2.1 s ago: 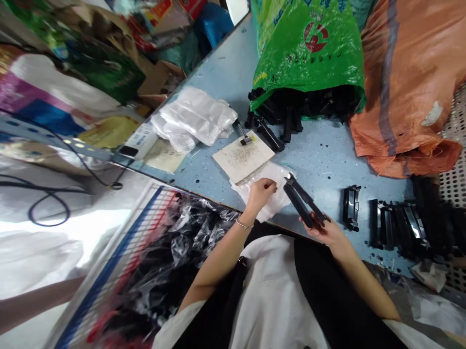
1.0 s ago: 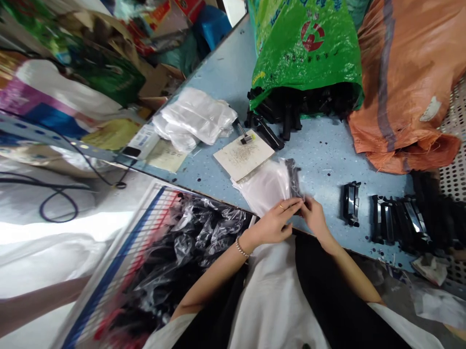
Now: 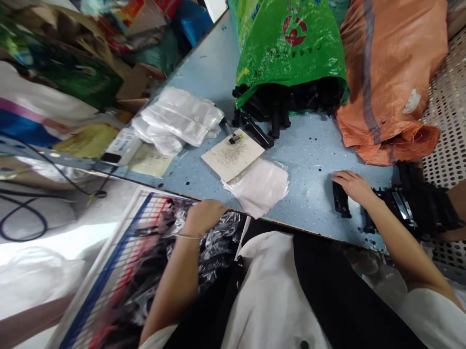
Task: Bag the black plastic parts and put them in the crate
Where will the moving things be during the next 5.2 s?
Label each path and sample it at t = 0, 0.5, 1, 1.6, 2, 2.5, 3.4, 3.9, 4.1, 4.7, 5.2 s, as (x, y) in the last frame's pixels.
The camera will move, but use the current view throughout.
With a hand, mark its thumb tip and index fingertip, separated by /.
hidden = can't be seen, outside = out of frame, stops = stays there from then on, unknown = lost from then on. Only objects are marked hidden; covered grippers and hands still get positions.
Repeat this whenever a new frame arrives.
black plastic part: (341, 197) (314, 187) (283, 191) (206, 228) hidden hidden hidden hidden hidden hidden hidden
black plastic part: (258, 133) (258, 133) (258, 133) (258, 133) (258, 133) (258, 132) (318, 180) (308, 176) (321, 191) (331, 190) (345, 189)
black plastic part: hidden hidden hidden hidden hidden hidden (311, 138) (311, 138) (308, 140) (317, 174) (306, 162)
clear plastic bag: (260, 186) (264, 185) (265, 181) (217, 228) hidden hidden hidden hidden hidden hidden hidden
left hand: (237, 202)/(234, 207) (269, 185)/(265, 187) (268, 197)/(280, 186) (217, 227)/(220, 217) unknown
right hand: (341, 185)/(331, 181) (322, 199)/(320, 200) (289, 206)/(284, 211) (292, 210)/(288, 205) (293, 212)/(290, 209) (304, 198)/(300, 198) (330, 168)/(326, 172) (313, 183)/(309, 190) (319, 144)/(316, 138) (321, 160)/(321, 161) (307, 180)/(307, 189)

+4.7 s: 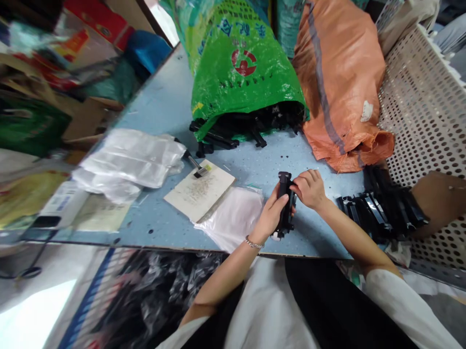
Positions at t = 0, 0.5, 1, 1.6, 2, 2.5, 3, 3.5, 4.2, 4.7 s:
black plastic part: (309, 205) (319, 199) stops
black plastic part: (284, 203) (273, 190) (294, 224) stops
black plastic part: (257, 136) (257, 136) (256, 134) (268, 188) (265, 195) (283, 219) (297, 195) stops
black plastic part: hidden hidden hidden hidden hidden hidden (296, 146) (278, 199) (269, 220) (281, 203)
black plastic part: hidden hidden hidden hidden hidden hidden hidden (271, 125) (271, 125) (265, 174)
left hand: (288, 193)/(286, 182) (273, 182)/(276, 178) (276, 197)/(272, 186) (274, 184)/(277, 182) (272, 187)/(273, 188) (275, 209)/(272, 196) (277, 193)/(273, 184) (283, 191)/(282, 194) (270, 207)/(263, 198) (253, 186)/(267, 180)
right hand: (289, 184)/(291, 183) (281, 204)/(284, 211) (259, 143)/(260, 142) (288, 178)/(283, 176) (275, 206)/(279, 204) (284, 147)/(284, 145) (294, 158)/(301, 155) (282, 174)/(284, 180) (277, 164)/(278, 166) (282, 173)/(272, 188)

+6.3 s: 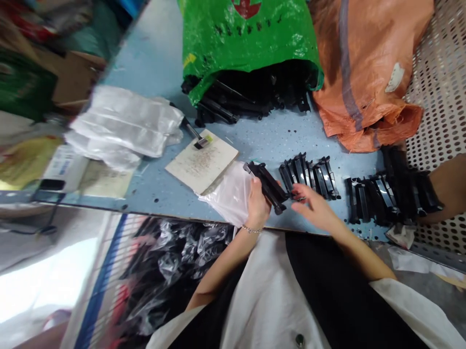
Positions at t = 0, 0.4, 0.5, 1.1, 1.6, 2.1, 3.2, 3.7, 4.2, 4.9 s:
black plastic part: (288, 177) (288, 177) (288, 177) (288, 177) (288, 177) (288, 177) (290, 183) (279, 197) (263, 202) (235, 201)
black plastic part: (267, 186) (287, 193) (287, 195) (236, 179) (244, 217) (223, 203) hidden hidden hidden hidden
clear plastic bag: (230, 192) (230, 192) (230, 192) (224, 207) (225, 202) (213, 206) hidden hidden hidden hidden
clear plastic bag: hidden hidden hidden hidden hidden hidden (240, 189) (243, 190) (243, 189) (233, 197)
left hand: (258, 177)/(268, 177) (240, 191)/(240, 185) (236, 192)/(233, 188) (245, 193)/(235, 184) (232, 195)/(235, 179) (250, 223)/(258, 203) (253, 196)/(255, 197) (243, 193)/(248, 191) (237, 194)/(241, 183) (248, 238)/(255, 218)
right hand: (292, 202)/(292, 184) (296, 210)/(295, 204) (295, 211)/(294, 205) (253, 193)/(252, 188) (273, 214)/(260, 225) (251, 209)/(251, 208) (281, 176)/(288, 173) (287, 209)/(290, 206) (274, 213)/(271, 211) (257, 222)/(252, 216)

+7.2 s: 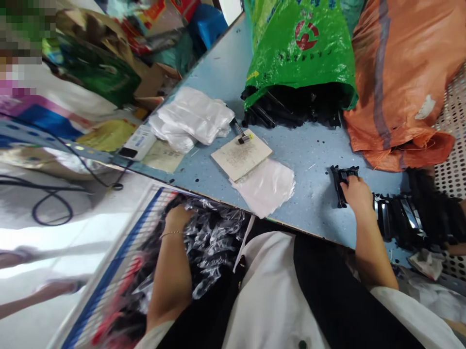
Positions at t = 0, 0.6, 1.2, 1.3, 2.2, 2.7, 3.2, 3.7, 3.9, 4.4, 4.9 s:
black plastic part: (352, 174) (352, 174) (352, 174) (352, 174) (352, 174) (352, 174) (353, 186) (337, 182) (338, 199) (341, 199) (288, 195)
black plastic part: (339, 186) (331, 189) (312, 195) (304, 198) (279, 189) hidden hidden hidden hidden hidden hidden
right hand: (342, 184)/(345, 181) (334, 200)/(336, 200) (312, 204)/(309, 206) (305, 206)/(300, 209) (286, 201)/(288, 205) (294, 208)/(291, 204) (354, 191)/(356, 186) (346, 188)/(342, 182) (341, 190)/(334, 184) (347, 207)/(346, 204) (293, 207)/(287, 205)

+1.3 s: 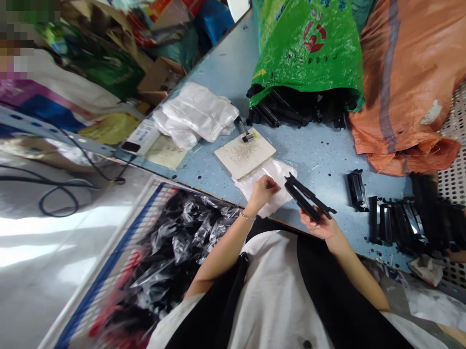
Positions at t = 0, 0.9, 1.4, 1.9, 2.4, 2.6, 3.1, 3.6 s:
black plastic part: (357, 190) (357, 190) (357, 190) (357, 188) (340, 184) (341, 201) (344, 201) (294, 196)
black plastic part: (307, 199) (281, 190) hidden hidden hidden hidden hidden hidden
left hand: (279, 187)/(272, 185) (287, 218)/(303, 200) unknown
right hand: (307, 207)/(302, 210) (289, 201)/(291, 205) (297, 209)/(294, 205) (356, 194)/(359, 189) (349, 190)/(344, 184) (344, 193)/(336, 186) (349, 210)/(348, 207) (295, 208)/(289, 206)

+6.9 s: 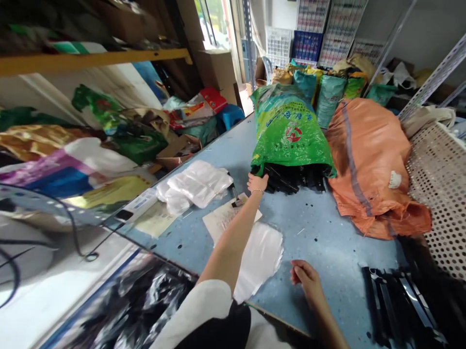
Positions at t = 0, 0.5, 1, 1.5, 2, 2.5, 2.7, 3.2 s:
black plastic part: (257, 172) (300, 213) (323, 258) (314, 249) (322, 284) stops
black plastic part: hidden (315, 200) (315, 200) (315, 200) (311, 204) (308, 238) (298, 236) (301, 247)
left hand: (267, 176)/(250, 174) (295, 212)/(292, 206) (314, 256)/(304, 229) (305, 235)/(301, 224) (312, 253)/(306, 233) (314, 239)/(310, 230) (303, 228)/(302, 233) (307, 232)/(306, 242)
right hand: (296, 265)/(292, 265) (304, 222)/(305, 217) (322, 242)/(320, 241) (306, 275)/(306, 278) (312, 208)/(312, 205) (324, 220)/(319, 236) (302, 258)/(304, 256) (300, 274)/(303, 267)

